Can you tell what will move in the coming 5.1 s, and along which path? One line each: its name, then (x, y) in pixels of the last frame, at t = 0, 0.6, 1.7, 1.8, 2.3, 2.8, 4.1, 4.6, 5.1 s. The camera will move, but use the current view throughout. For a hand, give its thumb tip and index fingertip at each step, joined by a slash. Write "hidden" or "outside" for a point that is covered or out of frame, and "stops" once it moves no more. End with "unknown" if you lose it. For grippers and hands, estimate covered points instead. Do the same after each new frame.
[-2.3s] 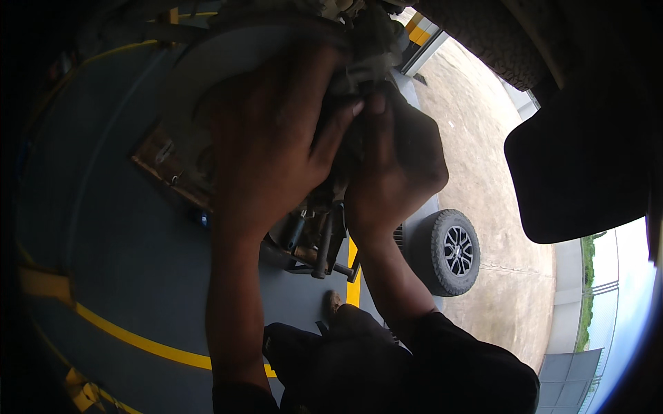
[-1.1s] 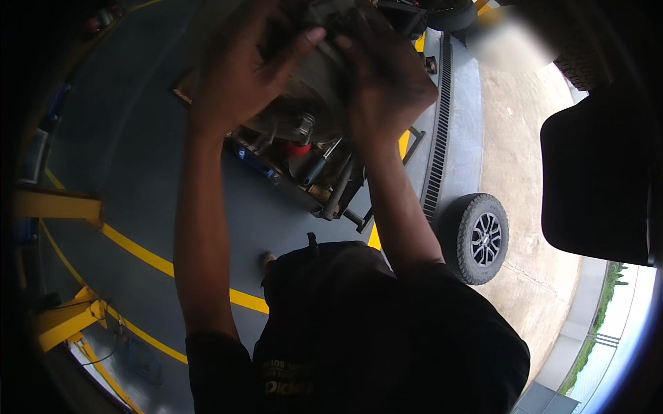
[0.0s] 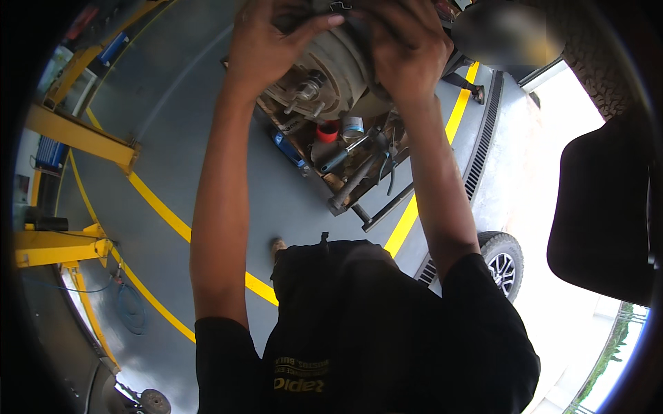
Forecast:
left hand: (341, 16)/outside (347, 18)/outside (338, 15)/outside (336, 15)/outside (338, 17)/outside (343, 15)/outside outside (323, 6)/outside (244, 89)/(229, 71)
right hand: (370, 13)/(363, 2) (370, 4)/outside (363, 12)/outside (364, 13)/outside (361, 5)/outside (365, 2)/outside outside (350, 1)/outside (381, 12)/outside

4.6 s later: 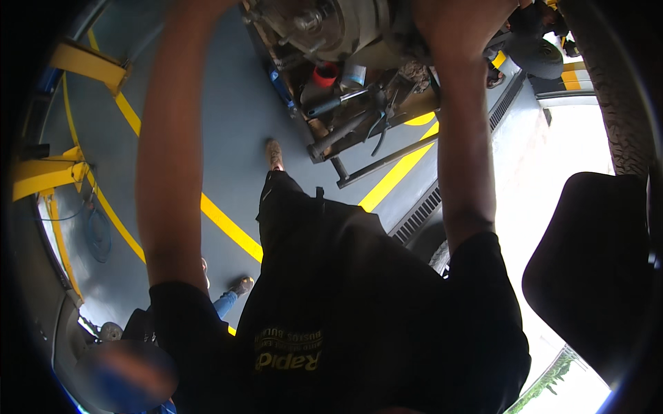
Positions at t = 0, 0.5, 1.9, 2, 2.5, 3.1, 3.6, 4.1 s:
left hand: outside (251, 1)/outside (128, 200)/(132, 206) (123, 196)/(128, 201) (66, 138)/(68, 140) unknown
right hand: outside outside (55, 109)/(55, 107) (54, 105)/(55, 104) (103, 67)/(104, 67) (77, 47)/(78, 47) (86, 39)/(87, 39) unknown

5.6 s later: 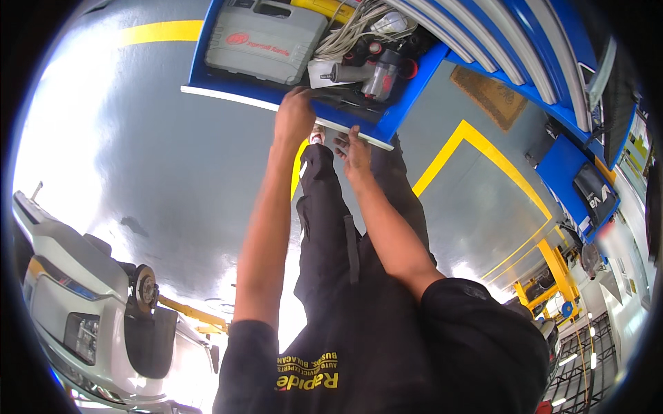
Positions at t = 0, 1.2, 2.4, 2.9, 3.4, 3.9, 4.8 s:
long flat screwdriver with blue-black handle: hidden hidden (299, 351) (305, 368) stops
blue tool cabinet drawer: (295, 91) (296, 56) hidden hidden hidden hidden hidden
left hand: (313, 103)/(314, 96) (325, 63)/(321, 57) (299, 355)/(299, 347) (299, 369)/(300, 365) (294, 374)/(293, 372) (298, 375)/(298, 374) (300, 372)/(300, 371)
right hand: (354, 124)/(347, 128) (355, 80)/(344, 88) (305, 351)/(302, 347) (300, 369)/(300, 367) (295, 372)/(294, 371) (298, 374)/(298, 374) (299, 370)/(300, 370)

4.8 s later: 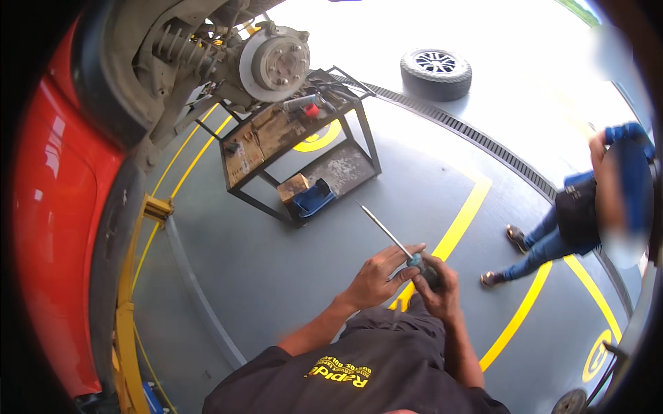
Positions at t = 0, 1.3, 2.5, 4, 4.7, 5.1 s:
long flat screwdriver with blue-black handle: (407, 253) (307, 25) (299, 17) (304, 64) (306, 70) (310, 69)
small metal brake pad clip: hidden hidden (254, 44) (315, 101) hidden hidden
left hand: (416, 271)/(420, 247) (254, 41)/(232, 48) (253, 33)/(240, 29) (321, 88)/(317, 90) (319, 24)/(310, 21) (270, 27)/(259, 32)
right hand: (413, 276)/(419, 256) (313, 29)/(307, 24) (302, 20)/(300, 13) (310, 70)/(308, 66) (315, 74)/(312, 71) (321, 74)/(317, 71)

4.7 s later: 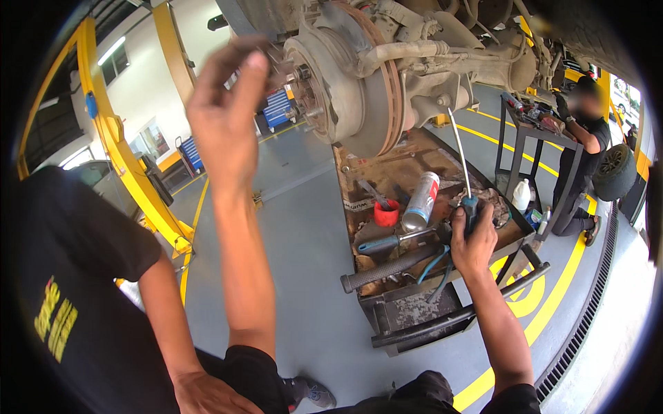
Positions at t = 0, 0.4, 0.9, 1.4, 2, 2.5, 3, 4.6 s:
long flat screwdriver with blue-black handle: (466, 184) (460, 190) (473, 193) (477, 195) (484, 195) (494, 194) hidden hidden
left hand: (257, 56)/(253, 39) (306, 14)/(295, 17) (309, 21)/(295, 23) (314, 19)/(300, 24) (315, 19)/(300, 21) (315, 15)/(301, 14) (321, 15)/(296, 20) (315, 19)/(300, 11)
right hand: (460, 210)/(474, 203) (452, 221)/(465, 212) (458, 226)/(470, 216) (461, 231)/(472, 219) (464, 232)/(477, 219) (467, 226)/(480, 217) outside (319, 2)/outside

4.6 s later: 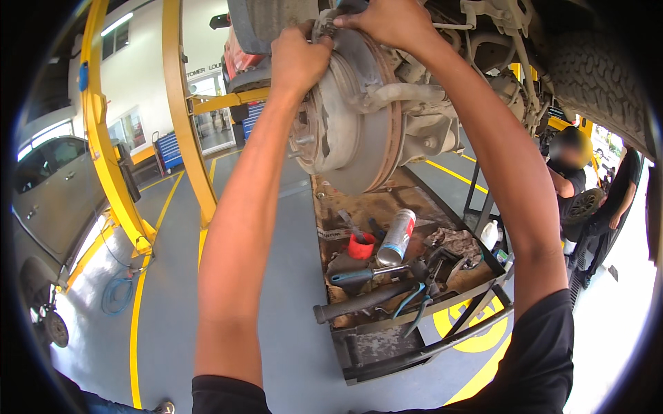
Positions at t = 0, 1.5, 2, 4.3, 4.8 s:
small metal brake pad clip: (325, 23) hidden (365, 273) (355, 241) (363, 240)
left hand: (328, 39)/(315, 26) (338, 252)/(338, 234) (357, 275)/(360, 269) (346, 240)/(362, 233) (363, 247)/(367, 210)
right hand: (340, 21)/(350, 6) (501, 184)/(495, 168) (508, 212)/(505, 198) unknown

